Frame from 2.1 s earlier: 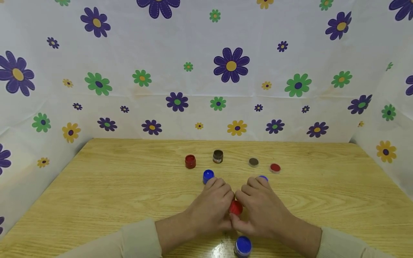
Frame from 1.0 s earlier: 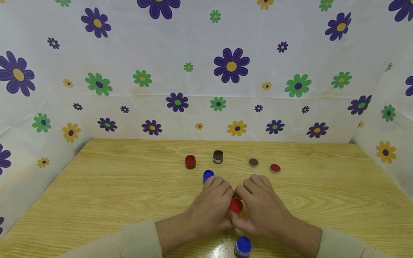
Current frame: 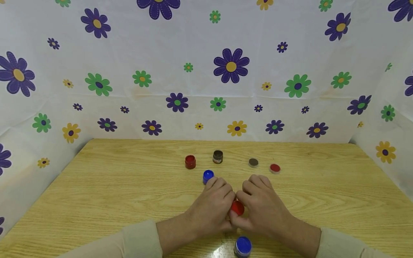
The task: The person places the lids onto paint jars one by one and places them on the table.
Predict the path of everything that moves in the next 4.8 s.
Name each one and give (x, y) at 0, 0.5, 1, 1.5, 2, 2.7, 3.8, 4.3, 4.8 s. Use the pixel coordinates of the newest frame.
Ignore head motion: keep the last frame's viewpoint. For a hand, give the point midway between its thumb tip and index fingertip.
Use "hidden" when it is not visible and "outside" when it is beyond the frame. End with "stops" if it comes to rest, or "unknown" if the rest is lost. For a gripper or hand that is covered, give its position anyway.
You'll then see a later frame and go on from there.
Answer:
bright red paint jar: (234, 210) (235, 213) (235, 214) (234, 217) (243, 216) (268, 211) (291, 193) (301, 185) (304, 185)
bright red lid: (237, 208) (238, 211) (237, 211) (235, 215) (243, 212) (268, 207) (292, 190) (302, 181) (305, 180)
dark blue paint jar with lid: (243, 247) (243, 247) (243, 247) (243, 247) (243, 247) (241, 244) (184, 202) (159, 184) (156, 183)
left hand: (226, 205) (227, 208) (225, 214) (225, 213) (222, 214) (236, 238) (183, 198) (160, 182) (164, 175)
right hand: (229, 205) (228, 206) (230, 208) (233, 203) (233, 208) (254, 202) (276, 186) (287, 180) (284, 175)

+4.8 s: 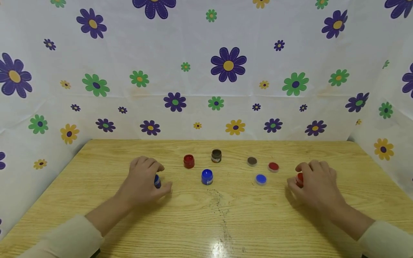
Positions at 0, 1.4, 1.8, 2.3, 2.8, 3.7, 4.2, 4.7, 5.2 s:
bright blue paint jar: (207, 177) (207, 177) (207, 177) (208, 177) (216, 183) (230, 209) (228, 202) stops
blue lid: (261, 179) (261, 179) (260, 179) (259, 180) (254, 182) (239, 197) (235, 199) (233, 200) (233, 203)
left hand: (163, 175) (199, 179) (198, 180) (200, 179) (208, 182) (223, 208) (224, 199) stops
right hand: (282, 173) (249, 174) (252, 176) (252, 179) (245, 180) (231, 194) (228, 195) (226, 196) (225, 199)

